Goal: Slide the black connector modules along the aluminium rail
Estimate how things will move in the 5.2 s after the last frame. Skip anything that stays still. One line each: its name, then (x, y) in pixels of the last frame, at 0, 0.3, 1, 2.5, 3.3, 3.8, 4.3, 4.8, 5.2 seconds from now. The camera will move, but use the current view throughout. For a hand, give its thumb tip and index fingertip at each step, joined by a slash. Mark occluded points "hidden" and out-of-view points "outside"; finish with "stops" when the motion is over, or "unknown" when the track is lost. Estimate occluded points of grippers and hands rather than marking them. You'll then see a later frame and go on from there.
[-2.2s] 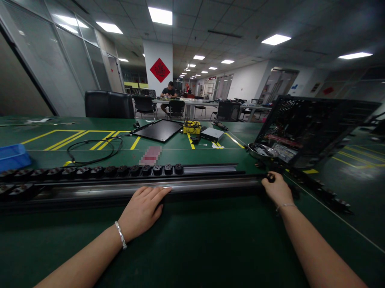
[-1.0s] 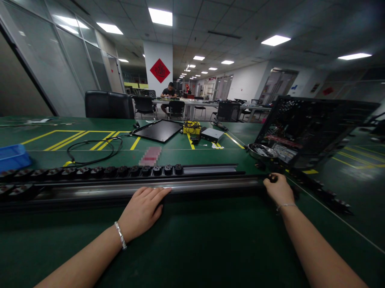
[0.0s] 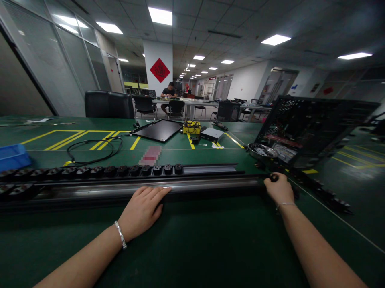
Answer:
black connector module: (274, 178) (275, 178) (275, 178) (276, 177) (277, 178) (293, 182) (292, 181) hidden hidden
left hand: (160, 204)/(171, 189) (160, 203)/(171, 189) (160, 204)/(171, 188) (160, 203)/(171, 189) (160, 204)/(171, 189) (160, 204)/(171, 189) (159, 204)/(170, 189) (145, 189)/(148, 172) (54, 174)/(14, 170)
right hand: (266, 179)/(272, 175) (266, 179)/(271, 175) (267, 179)/(272, 175) (269, 179)/(274, 175) (270, 179)/(275, 176) (283, 180)/(292, 178) (283, 180)/(296, 172) (239, 178)/(243, 162) (225, 184)/(221, 174)

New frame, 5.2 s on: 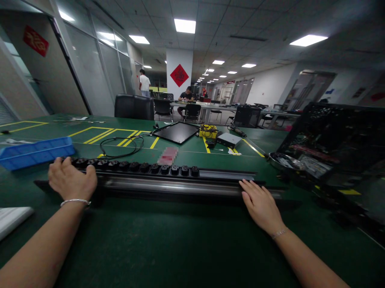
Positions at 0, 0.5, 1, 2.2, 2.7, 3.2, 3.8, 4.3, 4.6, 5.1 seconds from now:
black connector module: (73, 174) (73, 173) (75, 173) (78, 174) (79, 173) (80, 174) (81, 174) stops
left hand: (95, 163)/(69, 157) (93, 174)/(66, 171) (94, 173)/(72, 172) (87, 173)/(73, 171) (86, 173)/(73, 173) (87, 173)/(74, 173) (89, 174)/(76, 173) stops
right hand: (244, 193)/(239, 182) (243, 193)/(238, 182) (244, 193)/(239, 183) (244, 193)/(239, 183) (244, 192)/(239, 183) (244, 192)/(239, 183) (244, 193)/(239, 182) (244, 193)/(239, 182) (239, 195)/(235, 183) (207, 201)/(210, 187)

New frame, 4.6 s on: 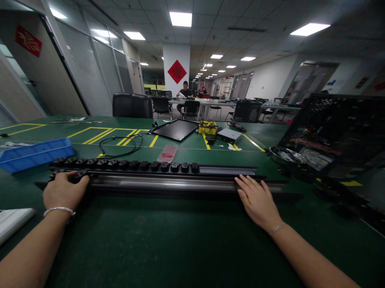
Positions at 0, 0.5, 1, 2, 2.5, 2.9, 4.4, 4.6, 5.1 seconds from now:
right hand: (239, 190)/(235, 178) (207, 196)/(210, 183) (188, 199)/(186, 184) (195, 196)/(183, 186) (199, 197)/(180, 188) (198, 197)/(179, 189) (196, 200)/(180, 188) stops

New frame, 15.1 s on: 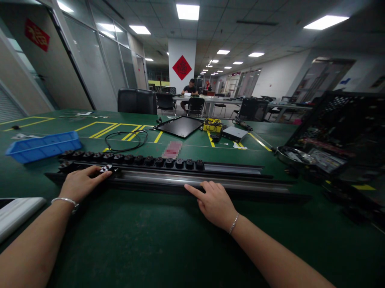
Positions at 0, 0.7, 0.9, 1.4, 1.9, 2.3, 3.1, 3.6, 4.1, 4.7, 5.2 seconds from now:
left hand: (109, 172)/(102, 172) (109, 172)/(103, 172) (109, 172)/(103, 172) (110, 172)/(104, 172) (110, 173)/(105, 172) (110, 173)/(106, 172) (110, 175)/(107, 173) (109, 174)/(107, 174) (110, 174)/(109, 173) (110, 176)/(113, 170) (111, 176)/(113, 169)

